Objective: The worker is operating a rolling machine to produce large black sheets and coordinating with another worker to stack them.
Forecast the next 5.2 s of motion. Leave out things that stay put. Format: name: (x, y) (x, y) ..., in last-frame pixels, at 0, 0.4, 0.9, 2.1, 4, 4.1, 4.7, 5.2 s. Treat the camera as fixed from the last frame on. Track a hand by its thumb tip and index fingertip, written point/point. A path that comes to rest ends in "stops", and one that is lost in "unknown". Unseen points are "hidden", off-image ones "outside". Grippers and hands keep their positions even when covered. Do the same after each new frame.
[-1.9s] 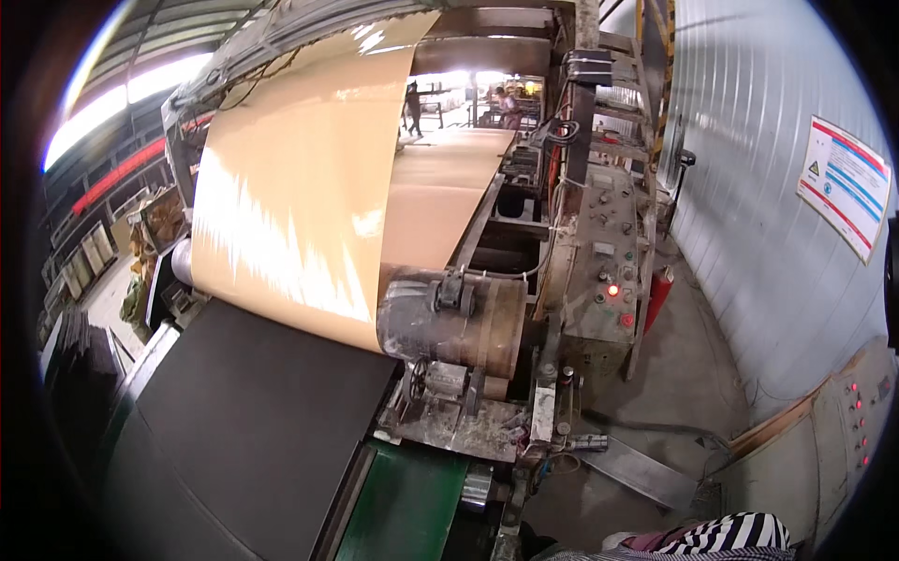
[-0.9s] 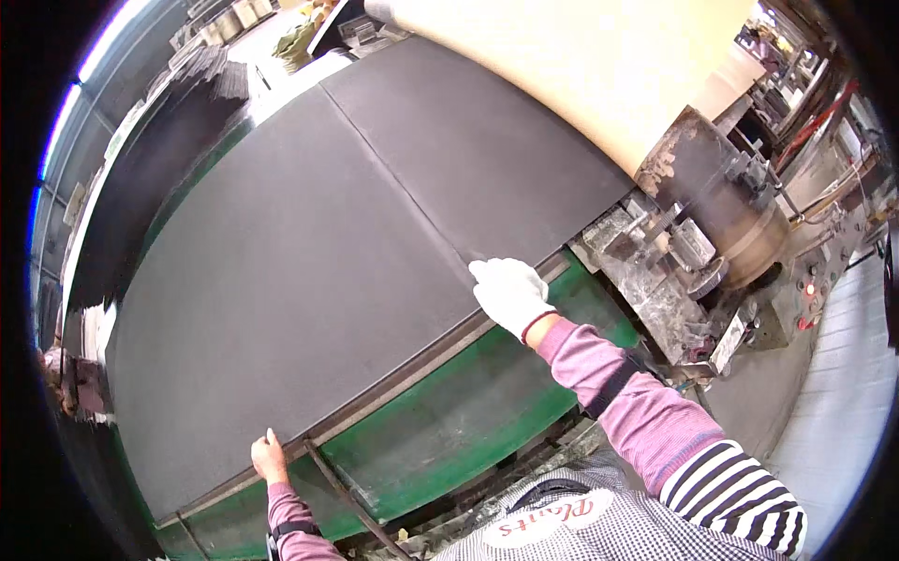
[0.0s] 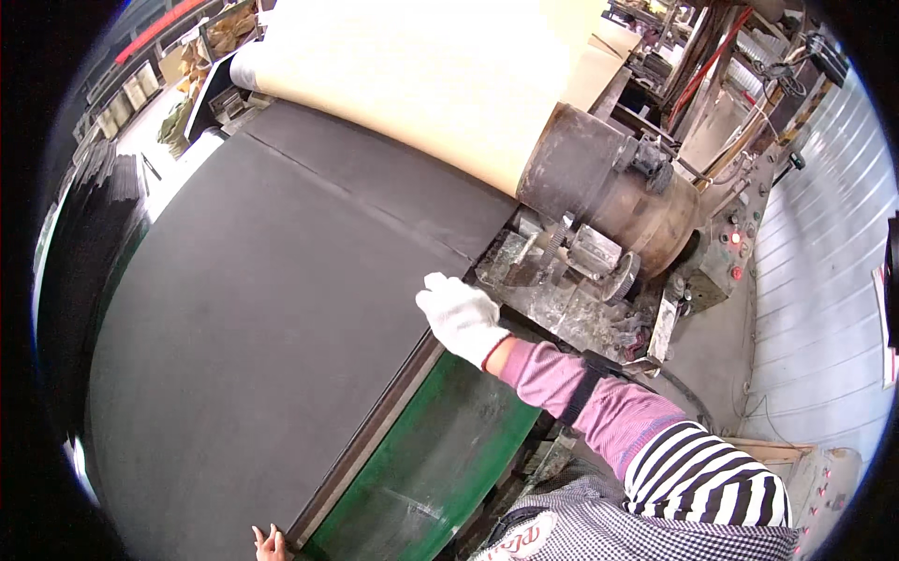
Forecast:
large black sheet: (253, 330) (261, 313) (286, 292) (271, 274) (374, 200) (373, 200) (352, 239) (361, 245)
left hand: (275, 537)/(273, 532) (299, 505)/(291, 498) (332, 449)/(318, 457) (332, 453)/(323, 437) (354, 385)/(324, 377) (348, 385)/(320, 383) (364, 399)/(360, 381) (361, 395)/(350, 396)
right hand: (437, 308)/(435, 306) (497, 462)/(487, 449) (524, 480)/(530, 476) (561, 478)/(570, 473) (729, 227)/(728, 220) stops

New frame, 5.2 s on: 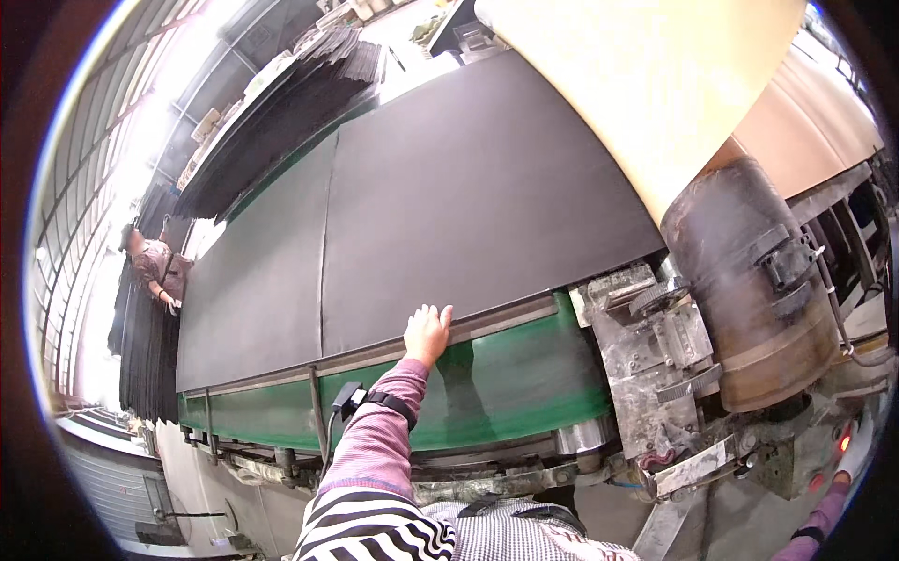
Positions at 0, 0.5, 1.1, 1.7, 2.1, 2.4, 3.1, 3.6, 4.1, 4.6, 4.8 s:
large black sheet: (471, 203) (450, 209) (498, 175) (498, 175) (498, 175) (498, 175) hidden hidden hidden hidden hidden
large black sheet: (253, 280) (253, 280) (271, 280) (331, 255) (360, 246) (391, 231) (531, 194) (557, 180) (522, 173) (517, 160) (506, 160)
left hand: (447, 317)/(440, 313) (468, 311)/(451, 291) (348, 317)/(349, 327) (328, 349)/(331, 349) (360, 344)/(363, 340) (394, 336)/(396, 329) (467, 308)/(471, 292) (408, 315)/(414, 298) (438, 319)/(445, 311) (445, 316)/(444, 301) (419, 311)/(413, 310)

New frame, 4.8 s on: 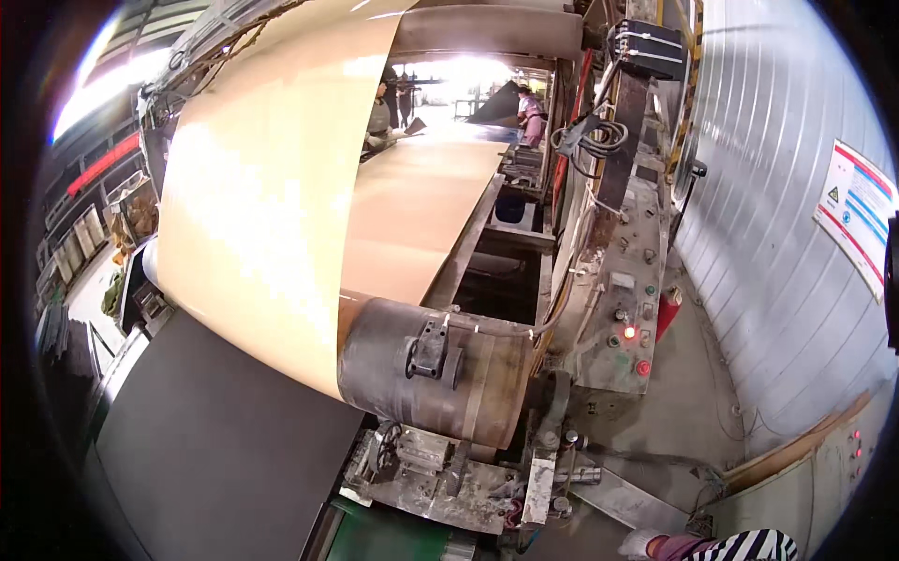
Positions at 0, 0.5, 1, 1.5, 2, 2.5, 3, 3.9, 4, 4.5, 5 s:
large black sheet: (218, 442) (218, 459) (189, 541) (182, 555) outside (139, 528) (139, 528) (139, 528) (139, 528) hidden hidden
large black sheet: hidden hidden hidden hidden hidden hidden hidden (201, 509) (207, 501) (246, 443) (239, 429)
right hand: (620, 550)/(627, 548) (611, 557)/(617, 551) outside outside outside outside (291, 536)/(293, 533) (324, 534)/(312, 521) outside/(395, 560) (617, 403)/(616, 394) (621, 318)/(621, 310)

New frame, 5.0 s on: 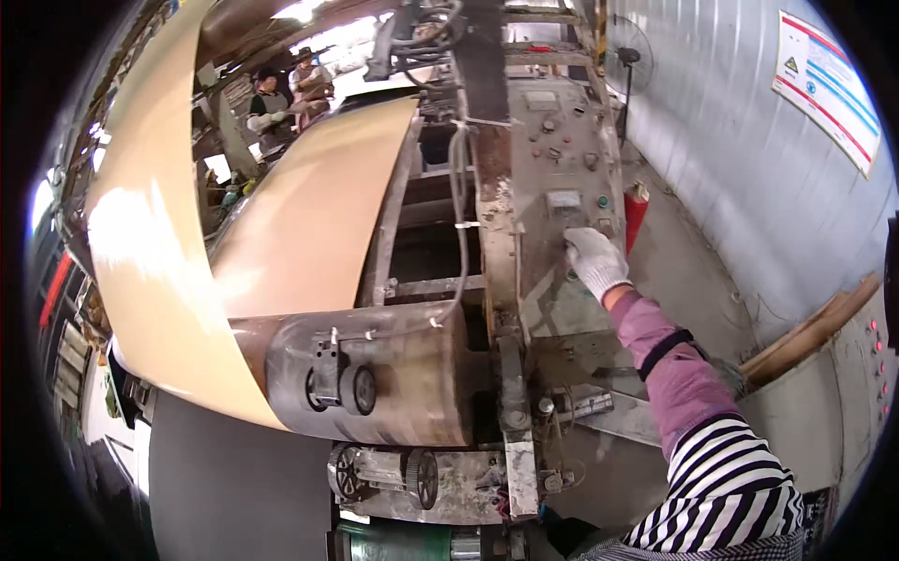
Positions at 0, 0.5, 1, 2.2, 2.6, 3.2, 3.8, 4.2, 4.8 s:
large black sheet: (239, 484) (233, 506) (241, 529) (236, 536) (235, 540) (227, 515) stops
right hand: (575, 246)/(572, 235) (577, 249)/(568, 234) (590, 236)/(576, 221) unknown

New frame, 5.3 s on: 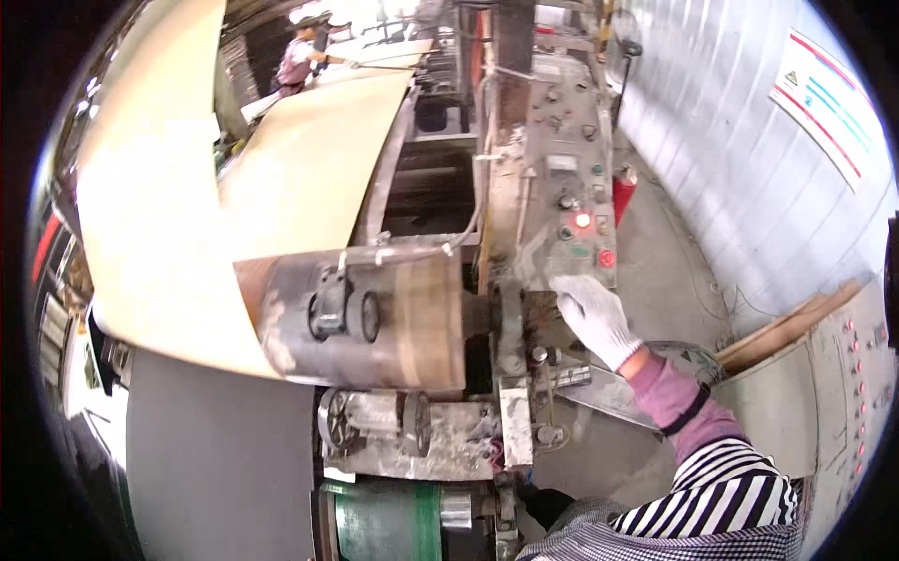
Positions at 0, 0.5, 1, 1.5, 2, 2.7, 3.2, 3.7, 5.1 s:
large black sheet: (218, 463) (211, 453) (215, 481) (214, 460) (220, 468) (221, 520) (218, 547) (218, 547) hidden
left hand: outside/(308, 558) outside/(304, 552) outside/(307, 552) outside/(307, 551) outside/(314, 555) outside outside outside outside
right hand: (566, 298)/(561, 285) (569, 210)/(562, 197) (571, 211)/(562, 196) (570, 211)/(563, 197) (571, 209)/(566, 197) (635, 400)/(637, 399) outside outside outside

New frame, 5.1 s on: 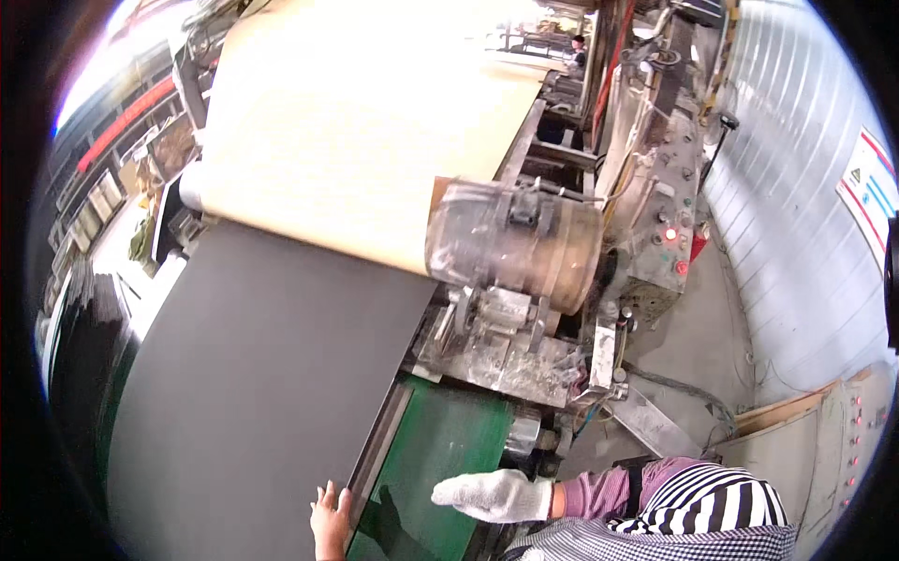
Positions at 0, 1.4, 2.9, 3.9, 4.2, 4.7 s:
large black sheet: (253, 386) (342, 304) (320, 304) (320, 304) (320, 304) hidden
large black sheet: hidden hidden (195, 464) (224, 447) (255, 388) (233, 448)
left hand: (343, 499)/(330, 491) (327, 488)/(311, 492) (343, 487)/(328, 478) outside (332, 523)/(310, 510) (293, 556)/(277, 547)
right hand: (459, 503)/(438, 493) (660, 300)/(660, 292) (682, 273)/(681, 269) (339, 455)/(334, 447) (390, 348)/(388, 342) (422, 495)/(405, 490)

